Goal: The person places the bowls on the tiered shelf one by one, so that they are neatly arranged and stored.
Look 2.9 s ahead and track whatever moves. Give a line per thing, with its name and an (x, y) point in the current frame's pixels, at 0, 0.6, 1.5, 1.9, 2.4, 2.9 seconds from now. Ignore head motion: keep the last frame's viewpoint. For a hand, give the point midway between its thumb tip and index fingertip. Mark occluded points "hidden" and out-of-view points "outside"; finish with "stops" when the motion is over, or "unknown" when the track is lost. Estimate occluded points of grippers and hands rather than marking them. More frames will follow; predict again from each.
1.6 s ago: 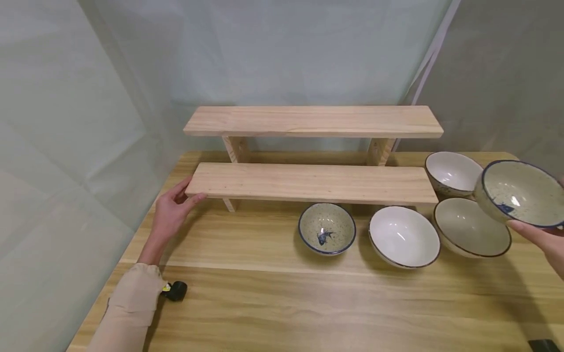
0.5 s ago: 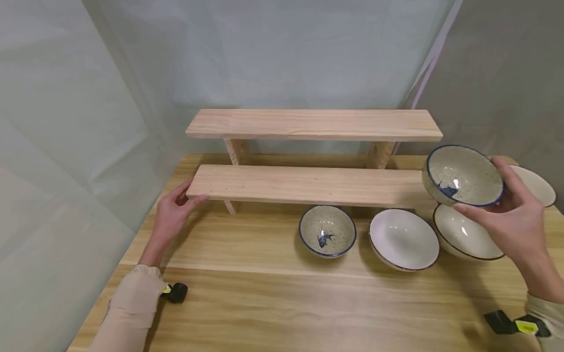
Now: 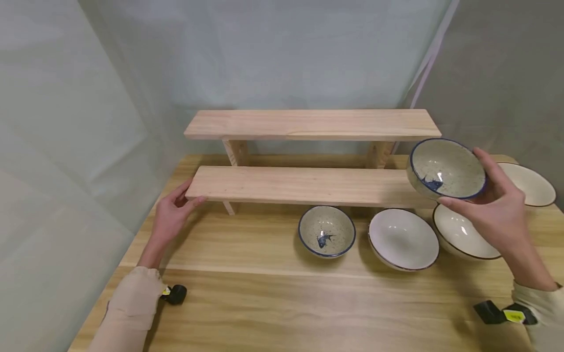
blue-rimmed speckled bowl with fish motif: (447, 171) (410, 159) (373, 148) (362, 145) (353, 143) (343, 137)
right hand: (451, 176) (414, 162) (376, 150) (365, 146) (355, 143) (345, 137)

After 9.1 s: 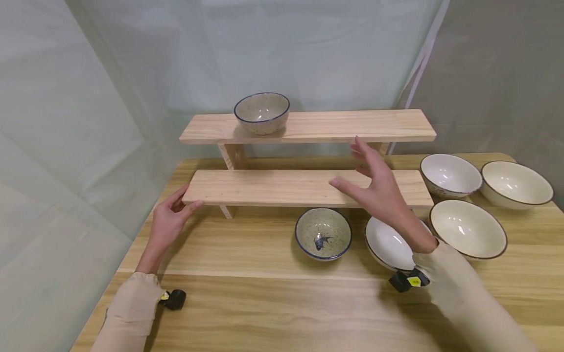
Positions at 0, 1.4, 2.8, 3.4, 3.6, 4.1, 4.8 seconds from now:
right hand: (335, 158) (388, 200) (411, 230) (411, 241) (411, 243) (411, 248) (411, 258)

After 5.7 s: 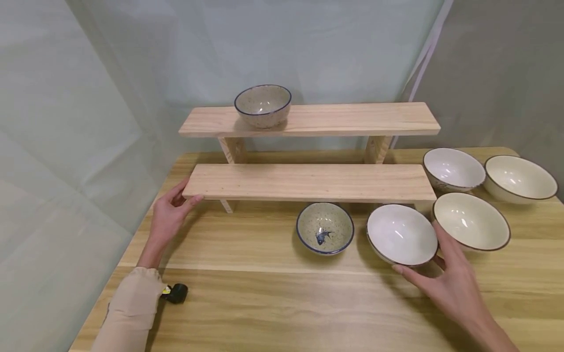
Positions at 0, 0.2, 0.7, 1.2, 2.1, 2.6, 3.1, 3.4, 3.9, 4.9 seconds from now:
white bowl with thin dark rim: (403, 236) (403, 236) (402, 235) (402, 235) (401, 236) (403, 237) (402, 236) (402, 231) (398, 219) (382, 191)
right hand: (408, 244) (405, 242) (405, 241) (405, 239) (403, 241) (405, 242) (405, 243) (405, 238) (403, 225) (386, 194)

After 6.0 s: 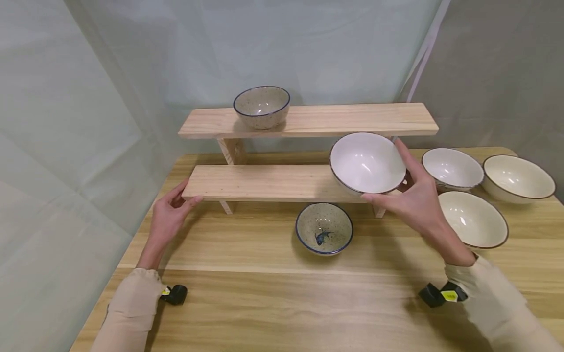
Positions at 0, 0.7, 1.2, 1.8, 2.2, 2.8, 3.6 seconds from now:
white bowl with thin dark rim: (368, 165) (363, 148) (358, 138) (353, 128) (348, 124) (344, 115) (336, 107)
right hand: (372, 167) (368, 149) (364, 139) (357, 129) (353, 124) (347, 114) (339, 106)

